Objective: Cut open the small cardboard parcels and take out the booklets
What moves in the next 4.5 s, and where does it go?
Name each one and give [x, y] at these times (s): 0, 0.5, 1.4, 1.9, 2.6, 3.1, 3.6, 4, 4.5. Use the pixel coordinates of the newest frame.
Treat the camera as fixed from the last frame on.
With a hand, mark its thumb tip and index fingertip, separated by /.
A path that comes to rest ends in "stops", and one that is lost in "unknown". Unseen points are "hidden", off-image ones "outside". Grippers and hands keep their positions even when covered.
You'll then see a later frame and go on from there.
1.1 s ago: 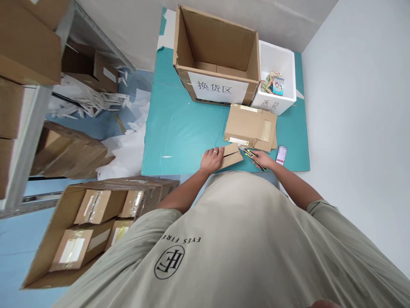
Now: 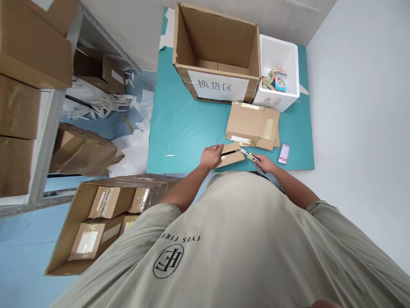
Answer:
small cardboard parcel: [229, 155] [224, 153] [222, 152] [221, 150] [222, 151] [222, 155] [223, 152] stops
left hand: [220, 154]/[223, 144] [227, 161]/[224, 155] [223, 162]/[223, 155] [218, 162]/[222, 161] [221, 163]/[219, 160] [217, 165]/[214, 161] [217, 162]/[212, 154] [216, 162]/[212, 156] [212, 160]/[210, 158]
right hand: [252, 159]/[249, 154] [250, 157]/[248, 153] [249, 158]/[246, 154] [252, 158]/[248, 155] [261, 166]/[259, 162] [261, 161]/[258, 156] unknown

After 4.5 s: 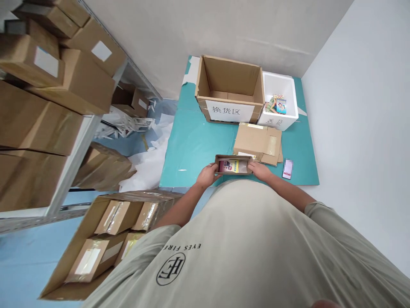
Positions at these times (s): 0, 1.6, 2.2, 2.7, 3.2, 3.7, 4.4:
yellow and black utility knife: hidden [269, 175] hidden hidden [266, 175] [257, 172] [239, 166]
left hand: [220, 175]/[219, 173] [227, 171]/[224, 176] [221, 159]/[221, 170] [231, 168]/[222, 150] [225, 177]/[221, 152] [225, 178]/[222, 153] [231, 178]/[227, 154]
right hand: [253, 170]/[248, 171] [248, 172]/[248, 169] [247, 163]/[249, 167] [248, 157]/[251, 164] [271, 181]/[271, 175] unknown

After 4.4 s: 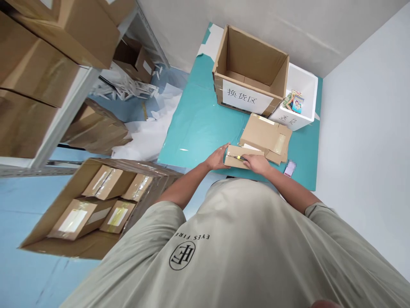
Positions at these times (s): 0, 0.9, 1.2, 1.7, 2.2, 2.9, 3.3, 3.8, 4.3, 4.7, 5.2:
yellow and black utility knife: [242, 158] [243, 158] [240, 157] [239, 157] [251, 160] [258, 161] [251, 161] [253, 160] [273, 163] [279, 164] [266, 174]
left hand: [231, 169]/[231, 143] [229, 167]/[231, 145] [229, 168]/[230, 146] [228, 167]/[230, 146] [228, 167]/[230, 147] [233, 170]/[234, 143] [232, 169]/[235, 145] [231, 168]/[235, 147] [231, 168]/[236, 147] [242, 167]/[244, 149] [253, 160]/[254, 155]
right hand: [243, 162]/[241, 158] [246, 161]/[245, 158] [243, 161]/[243, 158] [243, 161]/[243, 158] [255, 163]/[255, 161] [261, 165]/[261, 163] [254, 164]/[254, 161] [259, 162]/[258, 161] [279, 166]/[276, 166] [281, 170]/[279, 169] [263, 172]/[262, 172]

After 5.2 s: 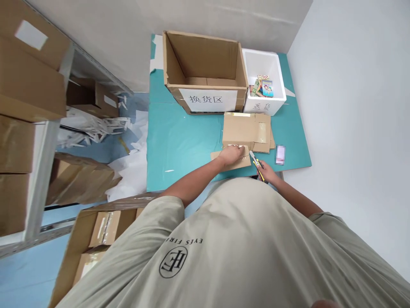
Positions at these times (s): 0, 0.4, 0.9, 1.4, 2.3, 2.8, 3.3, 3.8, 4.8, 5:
yellow and black utility knife: [258, 165] [257, 166] [258, 167] [259, 166] [261, 166] [261, 161] [261, 160] [259, 157] [269, 161] [273, 162]
left hand: [242, 156]/[241, 151] [240, 156]/[243, 147] [239, 156]/[242, 152] [239, 157]/[244, 148] [237, 158]/[242, 154] [237, 159]/[239, 153] [237, 159]/[241, 153] [240, 168]/[240, 162] [236, 171]/[239, 161] [228, 166]/[234, 163]
right hand: [255, 163]/[254, 164] [253, 164]/[253, 163] [254, 166]/[253, 164] [255, 164]/[254, 162] [254, 167]/[256, 168] [256, 164]/[255, 160] [260, 164]/[257, 160] [257, 162]/[255, 158] [266, 162]/[265, 160] [268, 158]/[267, 158]

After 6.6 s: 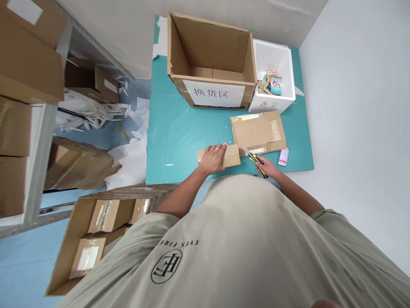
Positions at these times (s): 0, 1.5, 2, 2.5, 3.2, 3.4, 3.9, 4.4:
left hand: [223, 167]/[227, 145] [224, 167]/[229, 145] [231, 156]/[230, 145] [227, 152]/[230, 145] [225, 150]/[229, 148] [228, 154]/[232, 154] [229, 167]/[231, 157] [228, 164]/[232, 158]

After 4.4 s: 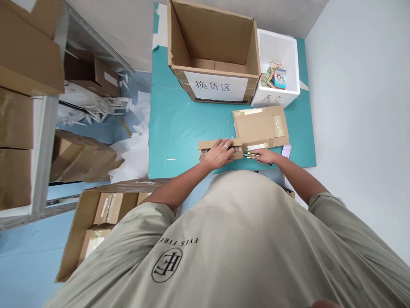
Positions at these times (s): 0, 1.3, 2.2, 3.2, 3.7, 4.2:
small cardboard parcel: [221, 151] [218, 150] [222, 149] [229, 133] [234, 141] [235, 147]
yellow and black utility knife: [252, 155] hidden hidden [264, 163] stops
white foam wrapping sheet: hidden [219, 152] [221, 151] [226, 135] [236, 145] hidden
left hand: [230, 160]/[234, 153] [211, 165]/[214, 159] [207, 161]/[206, 162] [208, 147]/[209, 150] [236, 149]/[227, 155] [244, 151]/[240, 152]

